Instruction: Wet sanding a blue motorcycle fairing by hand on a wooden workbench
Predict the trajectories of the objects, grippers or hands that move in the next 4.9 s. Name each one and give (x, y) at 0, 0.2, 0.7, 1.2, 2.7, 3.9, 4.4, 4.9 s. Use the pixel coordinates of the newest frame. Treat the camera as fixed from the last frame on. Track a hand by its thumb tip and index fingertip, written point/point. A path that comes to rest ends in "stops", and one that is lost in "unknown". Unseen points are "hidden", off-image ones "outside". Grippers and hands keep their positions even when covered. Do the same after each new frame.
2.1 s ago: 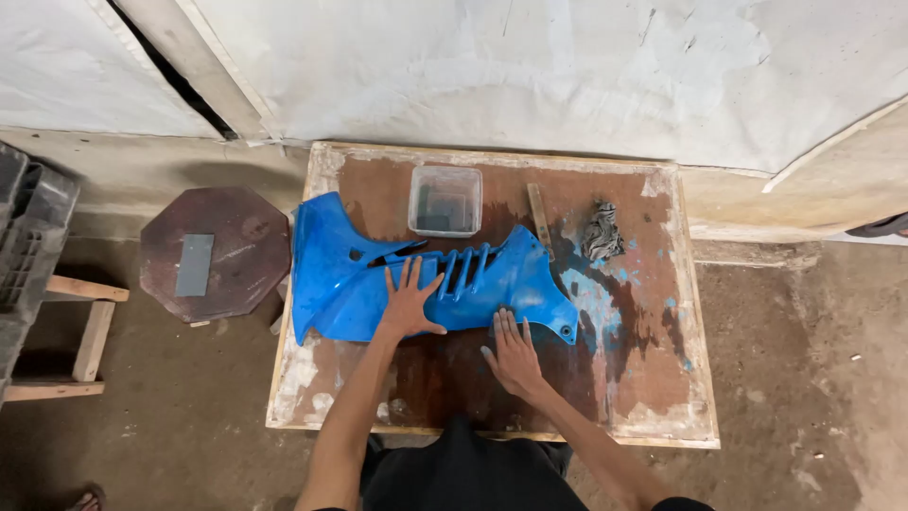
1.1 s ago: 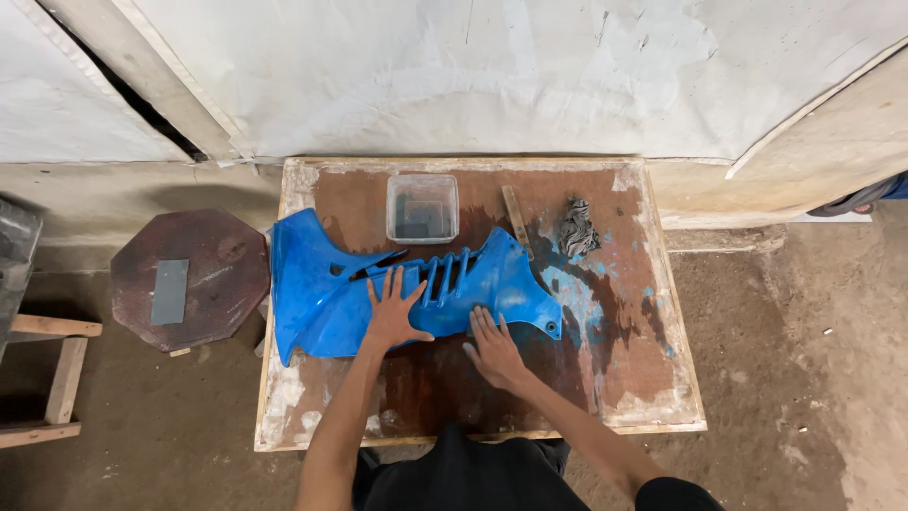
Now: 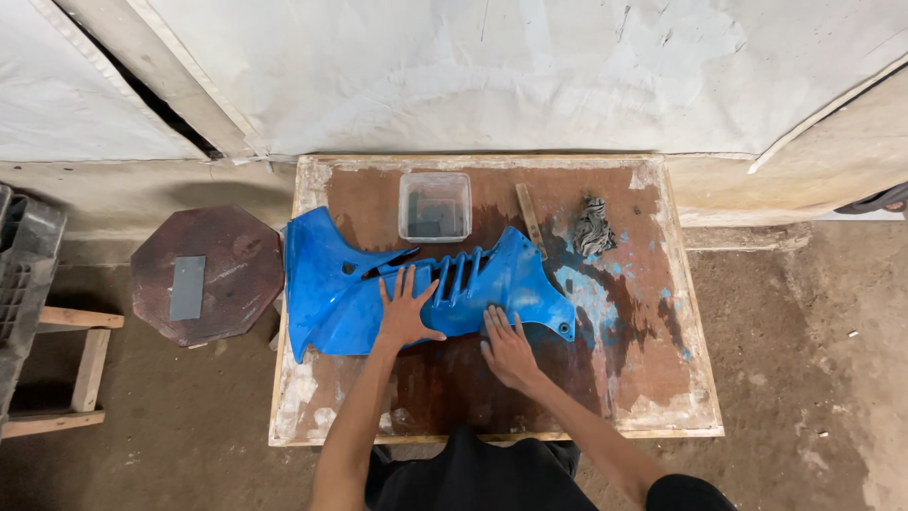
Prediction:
small dark sandpaper piece: (497, 315) (492, 314) (498, 288) (501, 278) (489, 280) (495, 271) (484, 291) (485, 279)
right hand: (483, 343)/(484, 311) (476, 338)/(482, 309) (482, 309)/(488, 281) (485, 297)/(492, 271) (463, 300)/(478, 272) (472, 292)/(484, 266) (452, 313)/(474, 286) (458, 301)/(475, 274)

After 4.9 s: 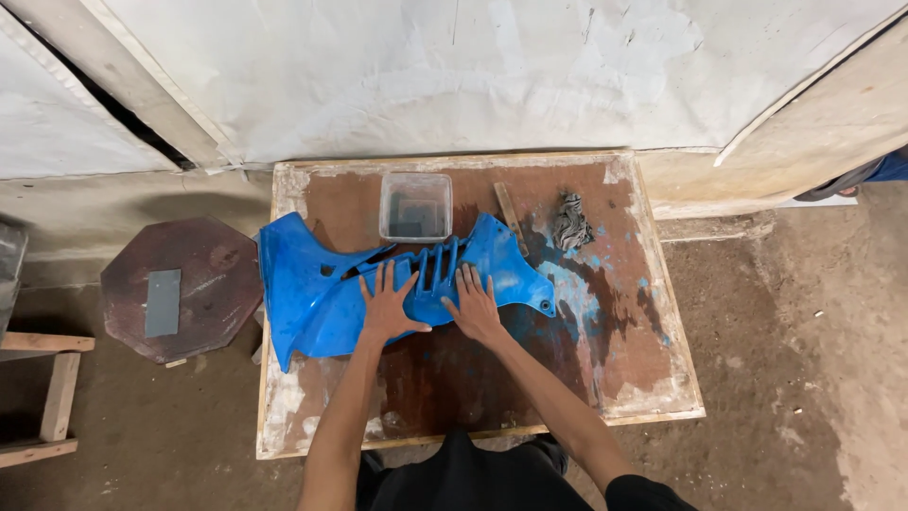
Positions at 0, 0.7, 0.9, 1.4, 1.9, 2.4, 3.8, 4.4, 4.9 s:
small dark sandpaper piece: (467, 274) (480, 292) (478, 310) (507, 256) (515, 258) (526, 262) (514, 247) (509, 259) (504, 284)
blue motorcycle fairing: (393, 291) (398, 294) (404, 299) (406, 304) (406, 303) (403, 296) stops
left hand: (431, 329)/(416, 271) (427, 339)/(418, 281) (431, 346)/(425, 288) (433, 348)/(425, 291) (434, 348)/(425, 292) (426, 344)/(422, 289) (443, 323)/(418, 289) stops
right hand: (442, 298)/(457, 270) (459, 319)/(469, 289) (453, 342)/(467, 308) (477, 274)/(498, 251) (486, 276)/(508, 250) (504, 281)/(518, 256) (484, 263)/(506, 238) (479, 277)/(502, 252) (479, 307)/(500, 277)

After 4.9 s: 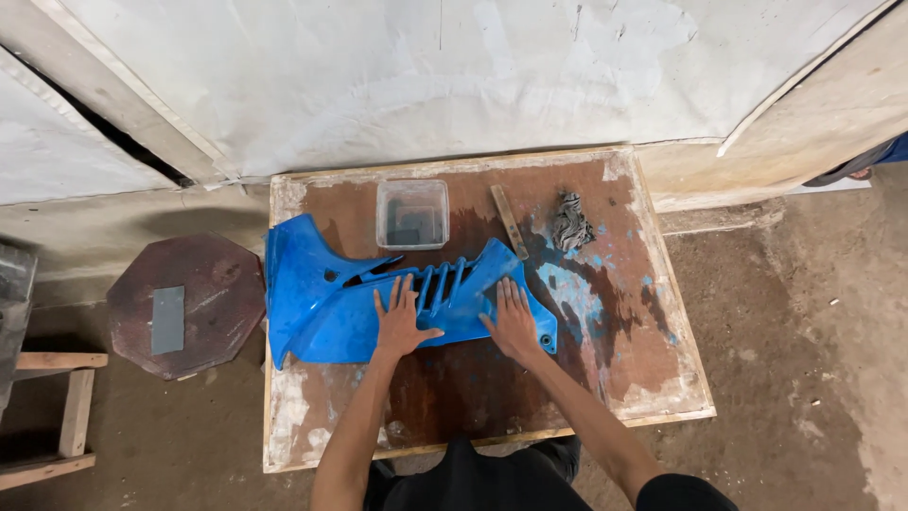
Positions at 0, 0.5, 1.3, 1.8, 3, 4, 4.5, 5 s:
small dark sandpaper piece: (504, 290) (506, 253) (505, 263) (508, 300) (502, 311) (498, 311) (500, 247) (497, 290)
left hand: (442, 331)/(418, 300) (444, 332)/(420, 299) (442, 342)/(420, 298) (440, 343)/(422, 293) (438, 341)/(414, 275) (436, 338)/(419, 285) (437, 338)/(414, 274) (434, 337)/(417, 285)
right hand: (479, 314)/(499, 283) (480, 273)/(501, 244) (480, 285)/(504, 254) (480, 327)/(498, 294) (479, 341)/(500, 307) (475, 341)/(494, 306) (473, 267)/(497, 239) (472, 316)/(497, 283)

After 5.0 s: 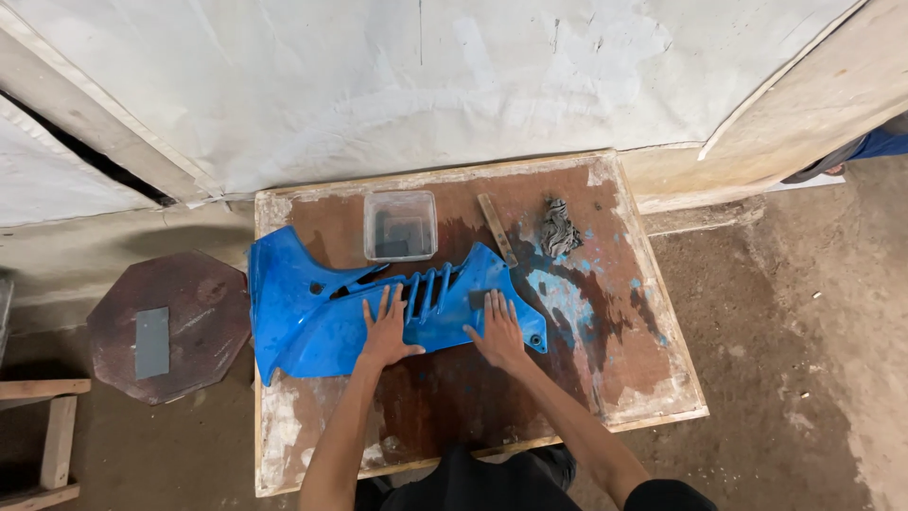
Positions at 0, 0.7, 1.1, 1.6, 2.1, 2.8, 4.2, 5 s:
small dark sandpaper piece: (487, 301) (491, 307) (488, 277) (488, 295) (492, 274) (489, 322) (489, 259) (486, 281)
right hand: (462, 328)/(486, 294) (468, 341)/(489, 303) (464, 303)/(489, 272) (466, 327)/(487, 291) (467, 297)/(493, 267) (466, 352)/(487, 317) (464, 283)/(489, 253) (462, 306)/(485, 276)

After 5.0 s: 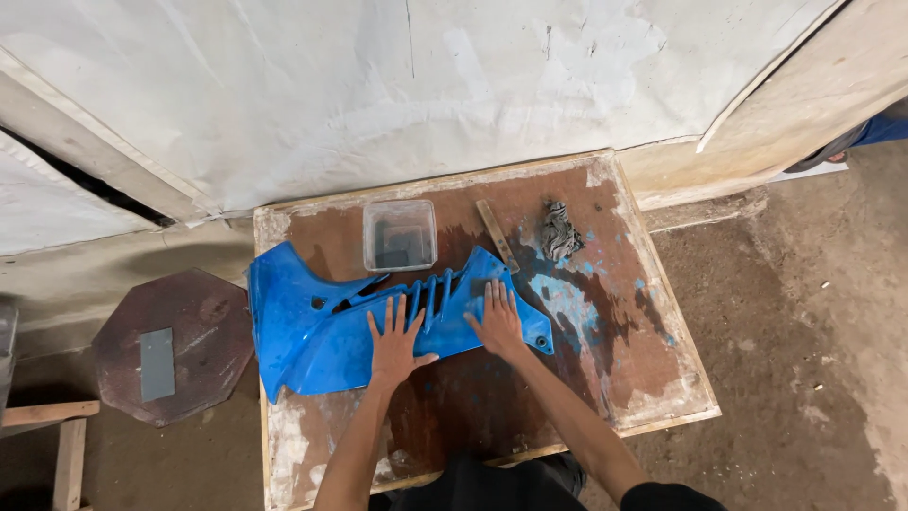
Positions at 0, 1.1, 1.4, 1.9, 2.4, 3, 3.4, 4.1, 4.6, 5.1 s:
small dark sandpaper piece: (488, 288) (492, 270) (492, 260) (491, 321) (488, 253) (493, 314) (492, 259) (494, 313) (492, 263) (490, 311)
right hand: (464, 315)/(487, 284) (462, 298)/(488, 265) (462, 286)/(486, 255) (465, 356)/(486, 321) (456, 277)/(481, 249) (463, 344)/(483, 311) (460, 279)/(483, 251) (466, 347)/(489, 313) (464, 286)/(486, 256) (462, 341)/(484, 309)

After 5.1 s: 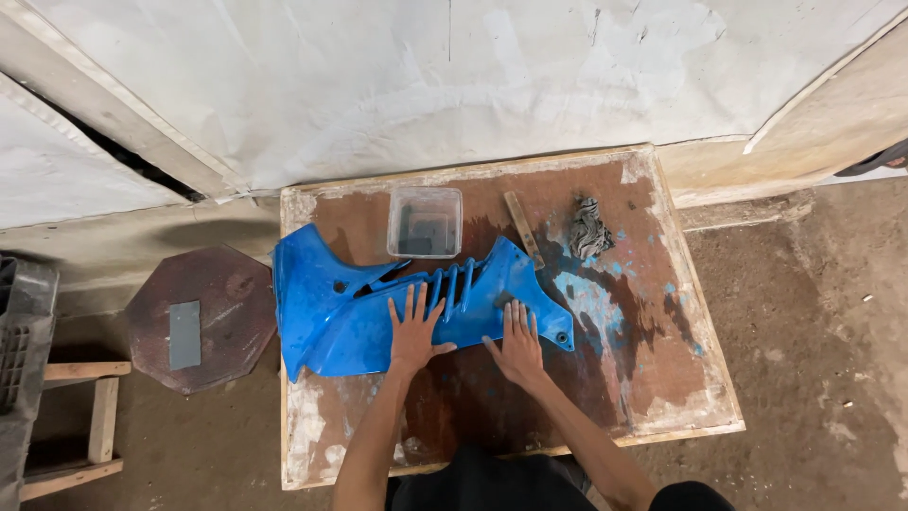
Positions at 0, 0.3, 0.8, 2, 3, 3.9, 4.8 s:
small dark sandpaper piece: (512, 308) (518, 250) (518, 320) (503, 309) (498, 313) (521, 309) (534, 320)
right hand: (481, 337)/(506, 306) (484, 270)/(512, 240) (490, 355)/(511, 319) (477, 343)/(498, 309) (472, 344)/(491, 310) (494, 339)/(515, 307) (509, 355)/(531, 322)

